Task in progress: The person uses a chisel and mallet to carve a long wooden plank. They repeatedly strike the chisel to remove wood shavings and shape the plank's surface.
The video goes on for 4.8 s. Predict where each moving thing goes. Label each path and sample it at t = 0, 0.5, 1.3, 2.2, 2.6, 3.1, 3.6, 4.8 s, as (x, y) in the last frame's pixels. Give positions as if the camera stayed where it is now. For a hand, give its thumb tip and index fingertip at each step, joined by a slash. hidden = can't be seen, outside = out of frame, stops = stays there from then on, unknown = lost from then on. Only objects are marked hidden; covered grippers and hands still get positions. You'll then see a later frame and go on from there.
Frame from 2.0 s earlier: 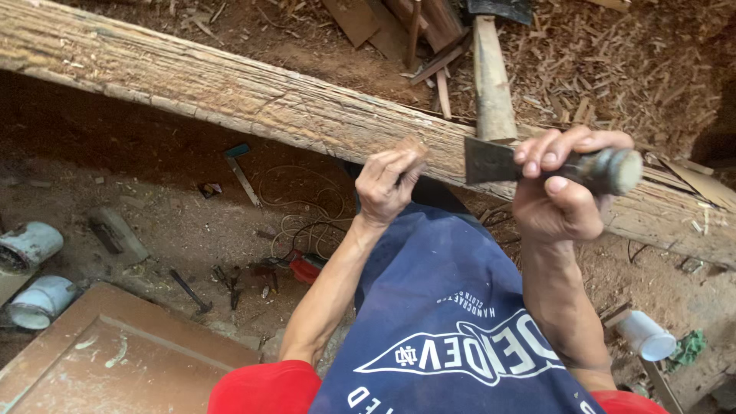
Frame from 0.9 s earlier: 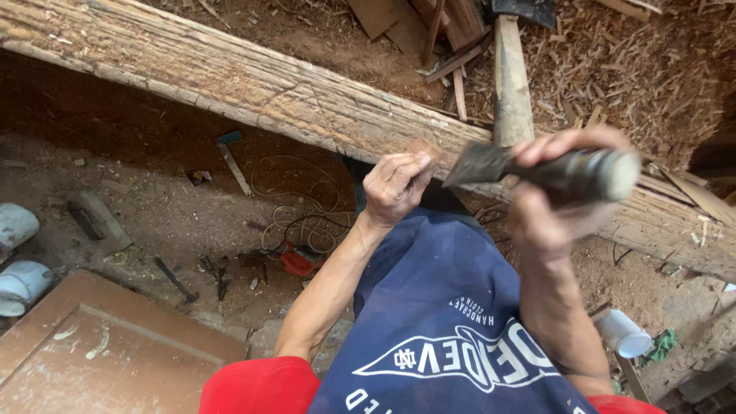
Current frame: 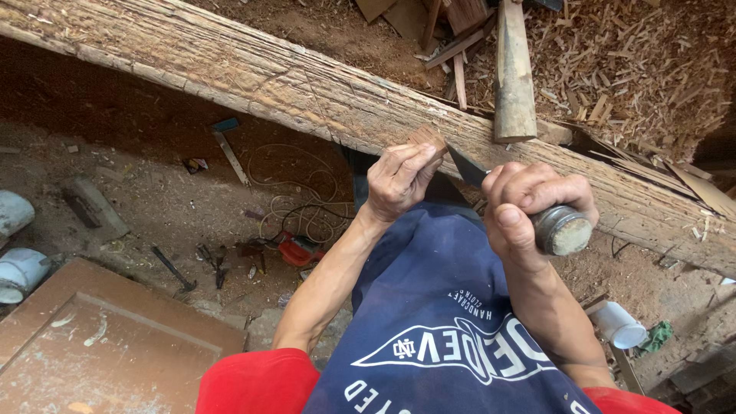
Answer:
wide chisel with dark handle: (515, 198) (518, 205) (534, 205) (552, 187) (530, 162) (579, 130) (557, 171) (524, 196)
small brown wood piece: (429, 140) (430, 137) (434, 137) (439, 117) (431, 128) (424, 131) (430, 139) (430, 139)
left hand: (443, 154)/(437, 142) (439, 155)/(438, 148) (440, 143)/(439, 140) (443, 130)/(436, 121) (440, 134)/(431, 125) (414, 122)/(416, 110) (433, 149)/(423, 138) (439, 152)/(433, 148)
right hand: (504, 210)/(533, 203) (503, 207)/(534, 208) (526, 203)/(558, 206) (526, 174)/(550, 185) (519, 146)/(542, 153) (592, 107)/(607, 118) (572, 159)/(591, 157) (525, 190)/(549, 188)

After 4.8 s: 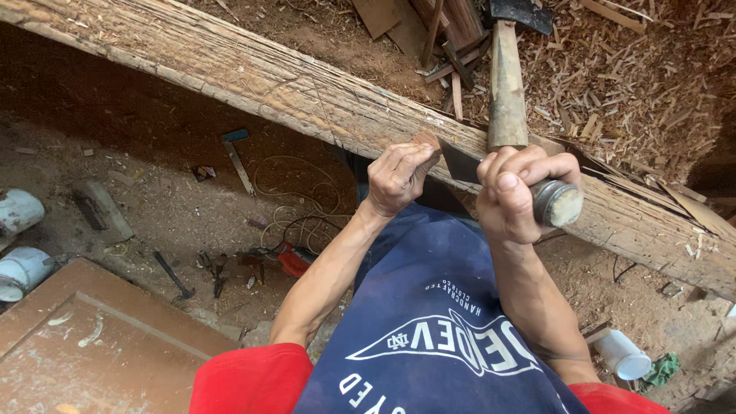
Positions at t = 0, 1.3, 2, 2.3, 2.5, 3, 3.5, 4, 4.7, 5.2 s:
wide chisel with dark handle: (508, 184) (520, 174) (533, 123) (449, 116) (470, 101) (517, 127) (467, 151) (463, 146) (494, 162) (488, 150)
small brown wood piece: (425, 143) (437, 137) (416, 138) (402, 131) (383, 132) (388, 135) (388, 138) (392, 137) (402, 126) (409, 140)
left hand: (434, 155)/(429, 150) (447, 147)/(445, 144) (432, 147)/(425, 125) (423, 145)/(421, 136) (404, 135)/(409, 128) (403, 143)/(394, 123) (400, 145)/(391, 135) (404, 147)/(394, 137) (406, 138)/(407, 137) (417, 133)/(415, 133)
right hand: (509, 178)/(531, 176) (506, 165)/(533, 170) (563, 88)/(574, 95) (433, 132)/(433, 109) (441, 101)/(445, 92) (509, 96)/(522, 100) (464, 154)/(488, 144) (459, 145)/(483, 136) (484, 150)/(510, 157) (481, 145)/(506, 152)

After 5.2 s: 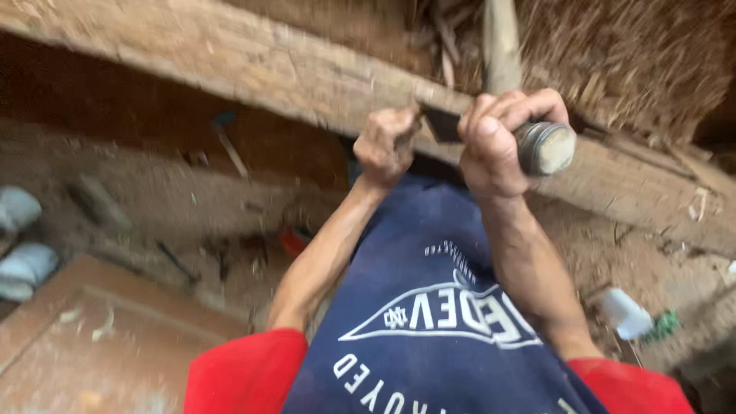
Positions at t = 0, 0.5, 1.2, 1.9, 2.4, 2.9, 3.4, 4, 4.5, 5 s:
wide chisel with dark handle: (497, 136) (499, 152) (533, 147) (491, 163) (485, 173) (490, 145) (529, 156) (521, 162) (492, 143) (479, 155)
small brown wood piece: (408, 121) (430, 126) (403, 138) (409, 124) (413, 125) (418, 117) (368, 95) (392, 117) (411, 134) (422, 128)
left hand: (417, 113)/(415, 114) (436, 134)/(431, 131) (409, 140)/(400, 134) (424, 138)/(415, 135) (416, 128)/(419, 124) (427, 124)/(420, 120) (351, 95)/(352, 90) (419, 46)/outside (411, 149)/(398, 149) (438, 154)/(425, 151)
right hand: (489, 130)/(516, 136) (481, 134)/(498, 141) (540, 129)/(557, 134) (487, 158)/(513, 151) (474, 175)/(499, 185) (484, 142)/(509, 141) (513, 127)/(524, 130) (496, 159)/(521, 147) (500, 157)/(507, 134) (518, 170)/(494, 164)

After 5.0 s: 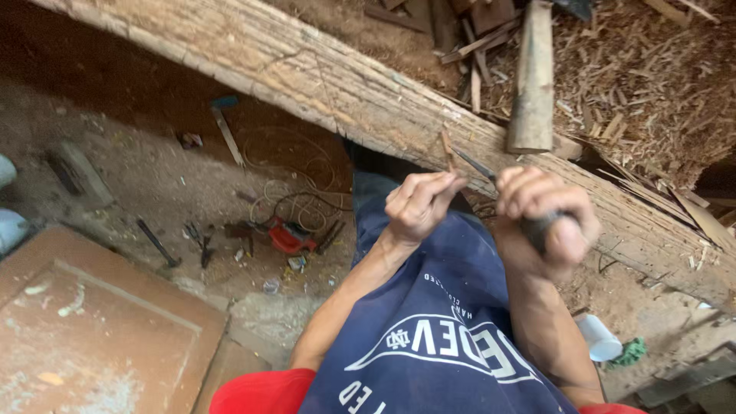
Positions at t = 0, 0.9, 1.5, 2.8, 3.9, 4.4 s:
wide chisel with dark handle: (517, 201) (527, 199) (530, 188) (509, 220) (493, 178) (515, 208)
right hand: (561, 227)/(531, 212) (601, 225)/(553, 209) (584, 212)/(534, 199) (551, 263)/(516, 235) (515, 210)/(496, 198) (527, 245)/(514, 235)

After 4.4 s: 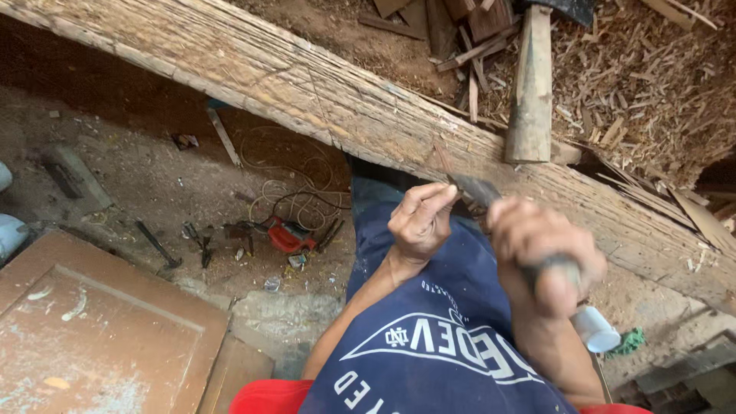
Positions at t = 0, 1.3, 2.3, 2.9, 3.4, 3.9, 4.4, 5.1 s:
wide chisel with dark handle: (515, 230) (503, 203) (487, 201) (481, 201) (517, 210) (501, 235) (502, 224) (498, 224)
small brown wood piece: (444, 164) (447, 171) (454, 176) (449, 179) (449, 173) (452, 182) (450, 178) (455, 190)
left hand: (455, 194)/(452, 189) (453, 196)/(450, 190) (457, 197)/(434, 213) (456, 197)/(436, 207) (466, 204)/(458, 196) (455, 202)/(458, 200) (454, 194)/(452, 195) (453, 192)/(454, 193)
right hand: (527, 270)/(514, 256) (526, 228)/(507, 211) (512, 245)/(489, 220) (496, 241)/(482, 221) (546, 236)/(526, 218) (520, 291)/(496, 264) (541, 269)/(516, 248) (526, 267)/(507, 244)

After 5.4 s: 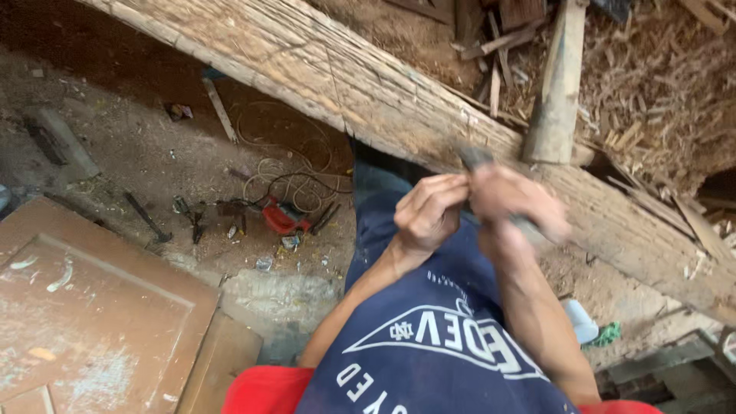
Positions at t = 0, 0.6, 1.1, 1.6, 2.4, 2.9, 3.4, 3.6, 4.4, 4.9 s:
wide chisel with dark handle: (497, 193) (504, 197) (510, 185) (530, 187) (510, 215) (501, 213) (557, 190) (554, 191) (549, 222) (528, 216)
small brown wood piece: (466, 173) (468, 175) (279, 96) outside hidden hidden hidden hidden hidden hidden
thin brown wood stick: hidden outside outside outside outside outside (438, 141) (442, 142) (461, 153) (458, 146)
left hand: (457, 188)/(462, 190) (462, 191)/(465, 194) (319, 119)/(312, 113) outside (498, 24)/outside outside (432, 149)/(406, 103) (430, 144)/(415, 129) (470, 182)/(464, 175) (467, 175)/(462, 173)
right hand: (507, 227)/(487, 205) (527, 216)/(506, 198) (548, 191)/(528, 175) (568, 185)/(543, 169) (511, 236)/(502, 213) (493, 233)/(485, 211) (589, 202)/(564, 188) (591, 201)/(567, 188) (588, 253)/(562, 231) (583, 263)/(540, 237)

